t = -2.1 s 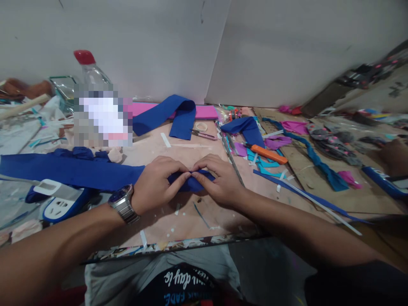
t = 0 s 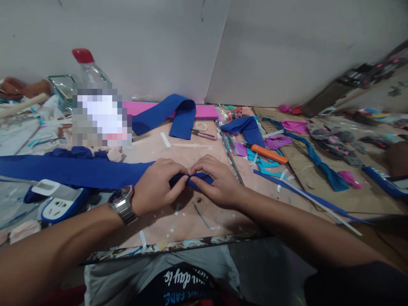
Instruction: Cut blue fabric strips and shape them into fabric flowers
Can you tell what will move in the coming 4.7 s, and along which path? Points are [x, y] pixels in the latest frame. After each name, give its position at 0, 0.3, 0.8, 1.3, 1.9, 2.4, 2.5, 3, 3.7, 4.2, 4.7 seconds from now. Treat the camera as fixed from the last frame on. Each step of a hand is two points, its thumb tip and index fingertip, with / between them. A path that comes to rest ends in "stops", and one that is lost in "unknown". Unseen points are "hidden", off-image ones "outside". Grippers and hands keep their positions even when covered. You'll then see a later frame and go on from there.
left hand: [188, 177]/[188, 178] [189, 178]/[189, 180] [187, 178]/[190, 179] [186, 178]/[189, 184] [183, 179]/[187, 185] [180, 177]/[188, 182] [179, 178]/[186, 184] [189, 175]/[187, 184] [187, 179]/[189, 184] stops

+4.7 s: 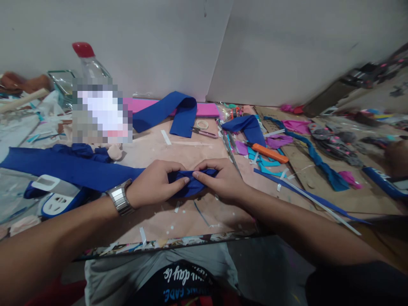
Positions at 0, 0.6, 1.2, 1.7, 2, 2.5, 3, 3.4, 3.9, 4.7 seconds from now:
left hand: [188, 179]/[187, 182] [190, 178]/[190, 183] [193, 176]/[191, 180] [187, 170]/[186, 176] [190, 172]/[188, 178] [188, 176]/[190, 182] [183, 174]/[191, 180] [180, 171]/[188, 181] [190, 172]/[186, 184] [188, 174]/[188, 180]

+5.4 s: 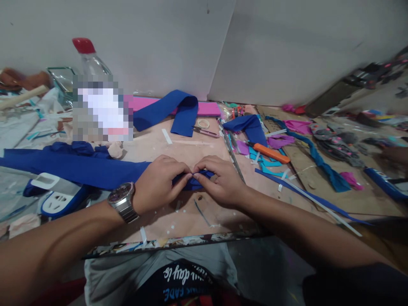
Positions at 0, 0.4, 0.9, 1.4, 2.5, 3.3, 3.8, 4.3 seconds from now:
left hand: [192, 176]/[191, 178] [192, 177]/[189, 179] [191, 178]/[190, 179] [187, 172]/[188, 177] [186, 175]/[187, 174] [187, 177]/[187, 182] [185, 178]/[188, 184] [181, 172]/[189, 176]

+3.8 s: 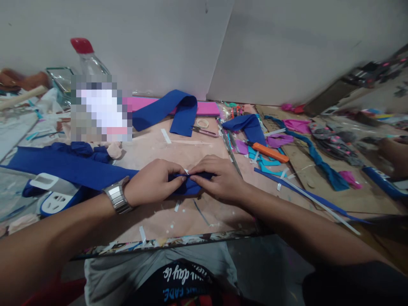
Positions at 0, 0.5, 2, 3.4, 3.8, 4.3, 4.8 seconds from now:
left hand: [184, 177]/[187, 183] [180, 172]/[188, 176] [184, 164]/[181, 174] [186, 179]/[186, 181] [185, 180]/[186, 181] [186, 176]/[184, 180] [188, 181]/[188, 180]

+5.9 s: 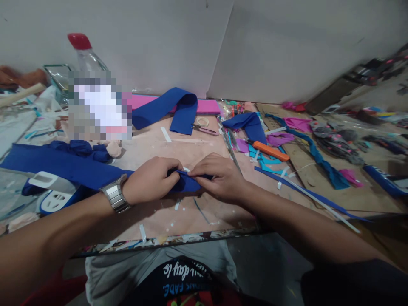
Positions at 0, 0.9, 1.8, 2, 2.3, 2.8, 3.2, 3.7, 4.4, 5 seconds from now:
left hand: [177, 173]/[182, 178] [187, 174]/[188, 179] [188, 173]/[186, 175] [189, 174]/[185, 175] [188, 172]/[189, 175] [190, 173]/[185, 176] [190, 173]/[187, 176] [188, 175]/[186, 178] [184, 172]/[183, 174] [189, 180]/[185, 182]

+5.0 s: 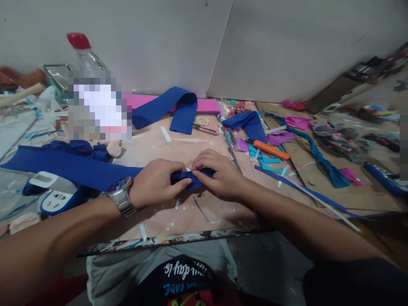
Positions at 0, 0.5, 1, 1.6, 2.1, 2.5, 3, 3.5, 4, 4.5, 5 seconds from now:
left hand: [189, 180]/[185, 181] [188, 181]/[184, 185] [187, 177]/[187, 182] [186, 174]/[188, 180] [186, 175]/[187, 183] [183, 174]/[185, 178] [178, 158]/[178, 164] [175, 158]/[173, 169] [175, 158]/[171, 168] [171, 160]/[164, 169] [169, 161]/[161, 170]
right hand: [193, 173]/[193, 175] [193, 174]/[192, 177] [193, 174]/[192, 176] [192, 176]/[190, 175] [192, 174]/[189, 174] [193, 172]/[190, 169] [198, 155]/[200, 151] [195, 168]/[198, 173] [203, 170]/[197, 174] [205, 162]/[198, 152] [198, 160]/[195, 157]

